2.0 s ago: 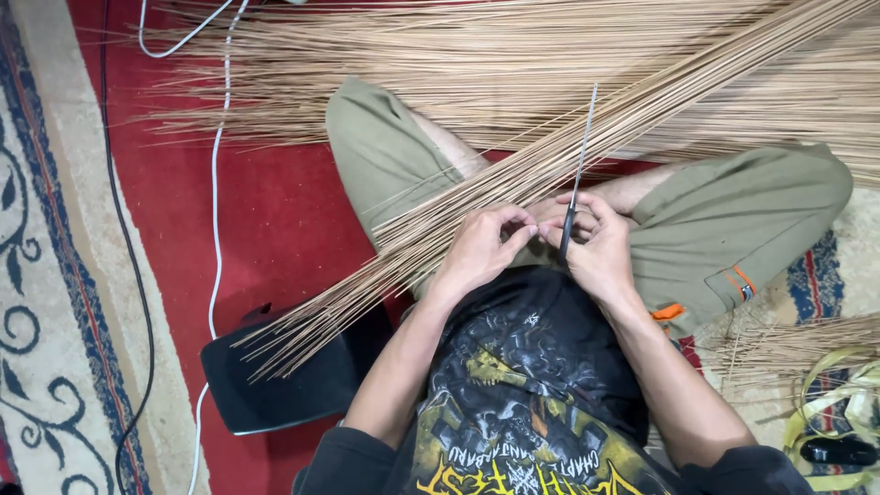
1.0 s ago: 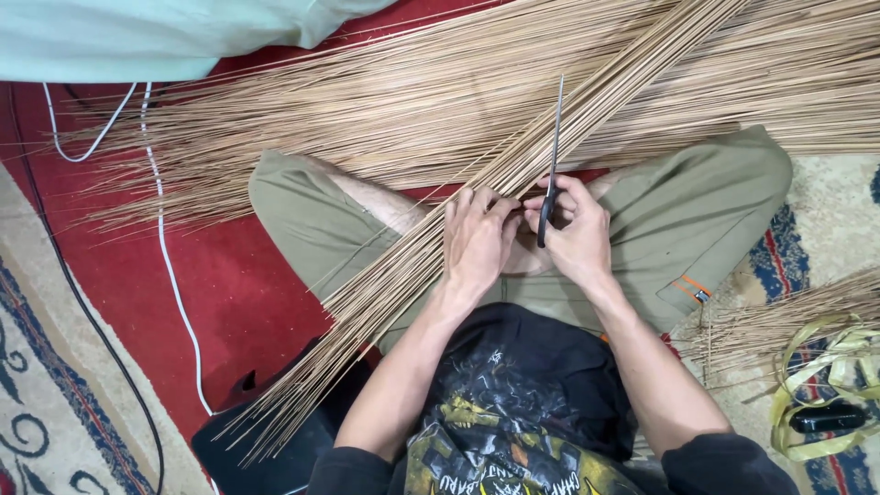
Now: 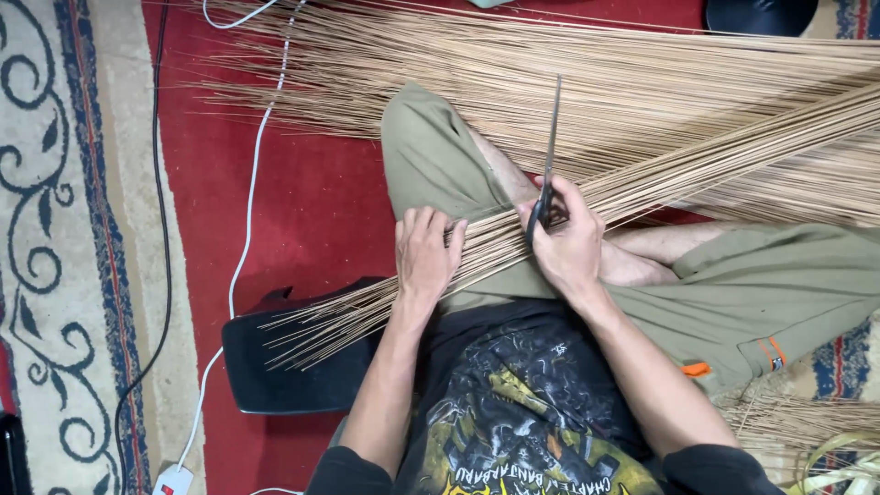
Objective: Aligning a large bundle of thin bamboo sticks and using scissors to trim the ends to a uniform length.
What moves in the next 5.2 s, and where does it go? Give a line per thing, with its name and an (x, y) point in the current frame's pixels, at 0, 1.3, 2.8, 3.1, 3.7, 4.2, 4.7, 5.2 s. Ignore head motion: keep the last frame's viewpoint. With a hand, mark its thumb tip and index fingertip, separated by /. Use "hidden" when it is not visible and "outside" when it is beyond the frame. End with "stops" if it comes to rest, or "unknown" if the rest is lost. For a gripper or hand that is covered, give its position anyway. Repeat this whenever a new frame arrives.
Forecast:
black-handled scissors: (549, 170) (528, 183) (465, 296) (441, 334) (437, 342) (436, 339) (431, 326) (430, 314)
bundle of thin bamboo sticks: (619, 195) (606, 200) (564, 220) (561, 227) (565, 227) (562, 225) (561, 228) (555, 229)
left hand: (468, 225)/(449, 234) (472, 237)/(453, 217) (404, 272)/(412, 268) stops
right hand: (521, 209)/(539, 177) (502, 223)/(516, 194) (447, 339)/(452, 313) (437, 364)/(436, 358) (431, 362)/(431, 366) (429, 358)/(431, 360) (419, 339)/(424, 343) (421, 330)/(425, 332)

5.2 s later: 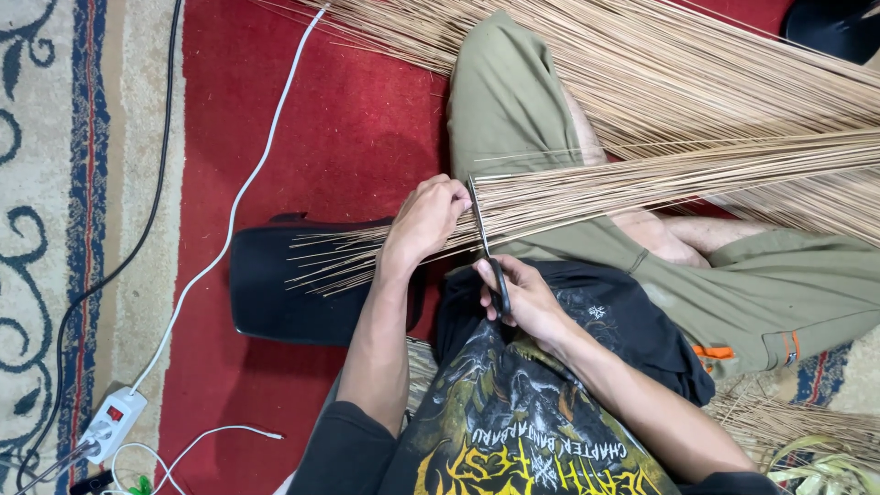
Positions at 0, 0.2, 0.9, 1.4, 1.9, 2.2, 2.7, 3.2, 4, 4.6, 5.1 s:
black-handled scissors: (487, 250) (486, 249) (485, 243) (485, 243) (485, 244) (485, 243) (492, 232) (558, 197) (715, 201) (765, 190) (754, 180)
bundle of thin bamboo sticks: (642, 183) (642, 183) (643, 181) (641, 181) (638, 181) (638, 182) (638, 182) (640, 174) (640, 174) (644, 173) (627, 174)
left hand: (464, 204)/(467, 205) (465, 203)/(467, 205) (465, 202)/(468, 206) (465, 202)/(467, 205) (465, 202)/(467, 205) (464, 202)/(465, 205) (465, 202)/(468, 202) (518, 236)/(514, 236) (646, 228)/(652, 228) (692, 211)/(702, 204) (683, 200)/(690, 191)
right hand: (478, 264)/(473, 270) (478, 263)/(474, 270) (478, 258)/(472, 266) (476, 259)/(472, 265) (475, 262)/(473, 270) (470, 266)/(474, 272) (475, 269)/(482, 257) (520, 241)/(542, 211) (660, 234)/(689, 208) (720, 221)/(745, 197) (716, 207)/(736, 185)

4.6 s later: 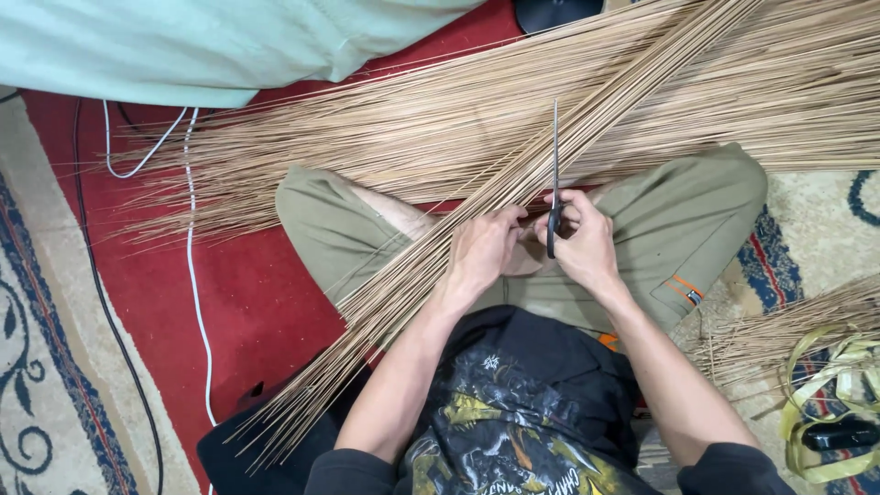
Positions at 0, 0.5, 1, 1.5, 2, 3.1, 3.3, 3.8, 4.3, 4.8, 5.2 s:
black-handled scissors: (555, 187) (550, 177) (554, 178) (523, 205) (445, 248) (380, 352) (381, 353) (371, 392) (373, 394) (368, 391) (365, 378)
bundle of thin bamboo sticks: (529, 172) (520, 178) (526, 176) (527, 171) (523, 173) (508, 192) (508, 188) (511, 187) (505, 191) (501, 196) (496, 201)
left hand: (518, 231)/(524, 220) (513, 221)/(517, 208) (509, 238)/(515, 219) (468, 264)/(470, 242) (403, 327)/(409, 304) (321, 338)/(322, 325) (334, 342)/(340, 329) (343, 334)/(351, 328) (339, 332)/(346, 327) stops
right hand: (539, 231)/(545, 200) (536, 216)/(541, 189) (536, 219)/(544, 191) (503, 249)/(510, 219) (436, 296)/(438, 263) (384, 407)/(382, 370) (386, 407)/(386, 371) (371, 428)/(380, 411) (373, 425)/(385, 415) (364, 411)/(377, 410) (358, 397)/(373, 398)

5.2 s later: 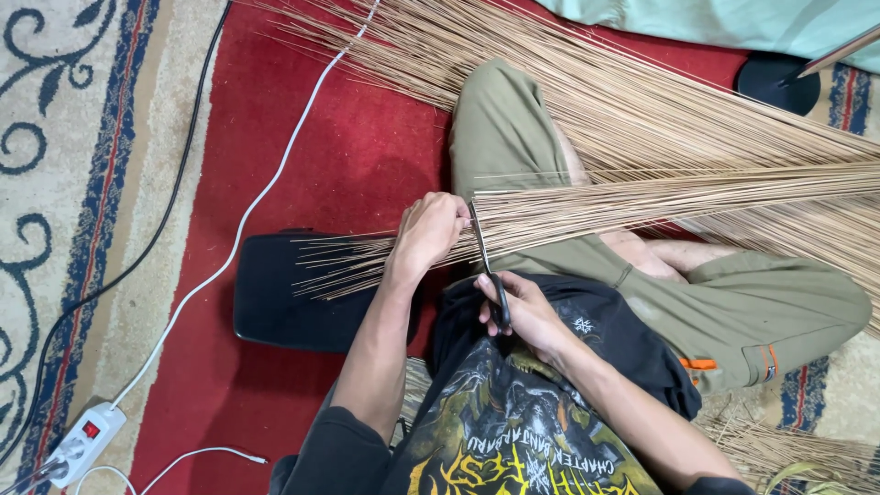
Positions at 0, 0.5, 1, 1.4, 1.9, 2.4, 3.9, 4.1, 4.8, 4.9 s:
black-handled scissors: (487, 265) (486, 259) (485, 257) (486, 257) (486, 259) (487, 259) (536, 223) (556, 222) (697, 222) (741, 224)
short thin bamboo stick piece: hidden hidden hidden hidden hidden hidden hidden (525, 258) (613, 243) (639, 243)
left hand: (462, 219)/(468, 221) (461, 220)/(467, 223) (461, 219)/(467, 222) (461, 219)/(467, 222) (462, 220)/(469, 222) (461, 221)/(467, 222) (496, 257)/(498, 248) (515, 259)/(521, 247) (538, 236)/(547, 226) (563, 235)/(573, 225)
right hand: (478, 276)/(473, 289) (480, 269)/(474, 280) (479, 270)/(474, 281) (477, 272)/(472, 281) (477, 272)/(472, 279) (477, 275)/(476, 276) (511, 265)/(527, 236) (529, 264)/(545, 235) (647, 252)/(671, 230) (684, 251)/(712, 228)

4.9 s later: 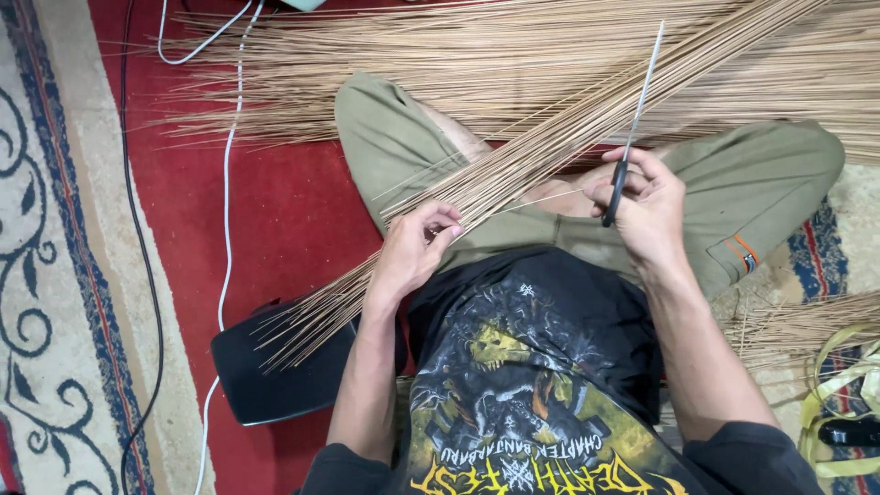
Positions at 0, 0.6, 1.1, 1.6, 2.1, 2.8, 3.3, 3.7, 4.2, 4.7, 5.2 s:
black-handled scissors: (630, 140) (789, 119) (789, 120) (862, 120) (680, 113) (660, 110) (650, 119) (662, 123) (548, 152) (434, 235) (415, 277)
bundle of thin bamboo sticks: (553, 144) (566, 131) (564, 138) (556, 141) (554, 142) (560, 144) (562, 144) (572, 134) (562, 135) (560, 137) (554, 139)
short thin bamboo stick piece: (543, 201) (660, 174) (699, 167) (727, 161) hidden hidden hidden hidden hidden hidden hidden
left hand: (456, 231)/(461, 217) (568, 182)/(579, 174) (566, 172)/(573, 139) (548, 177)/(543, 106) (525, 174)/(521, 153) (528, 172)/(528, 138) (533, 173)/(531, 135) (527, 192)/(509, 129) (456, 215)/(423, 154) (381, 240)/(385, 235) (377, 239)/(383, 236)
right hand: (587, 191)/(606, 156) (731, 166)/(752, 139) (733, 165)/(757, 139) (785, 166)/(821, 136) (642, 154)/(659, 129) (621, 151)/(640, 126) (619, 156)/(637, 130) (620, 157)/(641, 134) (519, 194)/(532, 170) (429, 272)/(431, 252) (411, 300)/(415, 300)

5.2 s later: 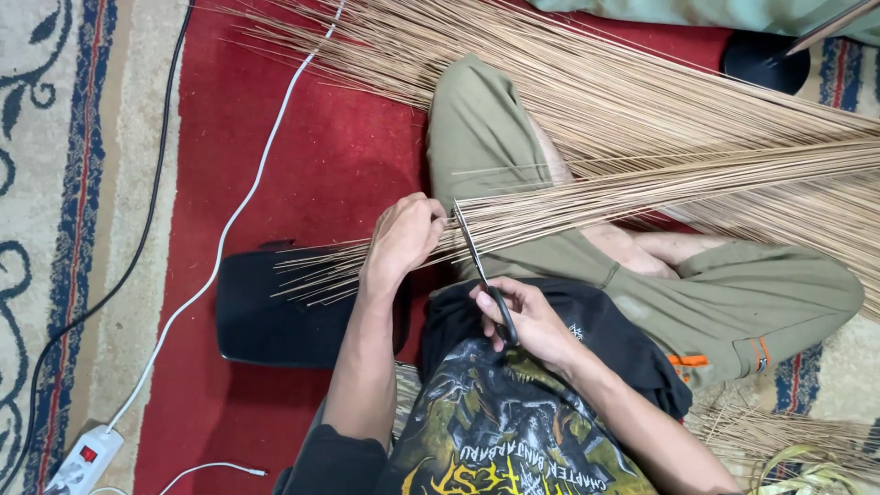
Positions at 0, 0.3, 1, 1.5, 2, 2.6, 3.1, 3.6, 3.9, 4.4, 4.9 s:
black-handled scissors: (481, 274) (481, 281) (468, 265) (464, 258) stops
right hand: (474, 295)/(470, 295) (475, 300)/(469, 304) (461, 277)/(458, 289) (456, 269)/(453, 282) (454, 269)/(452, 280) (454, 270)/(451, 280) (456, 265)/(453, 280) (455, 268)/(453, 281) stops

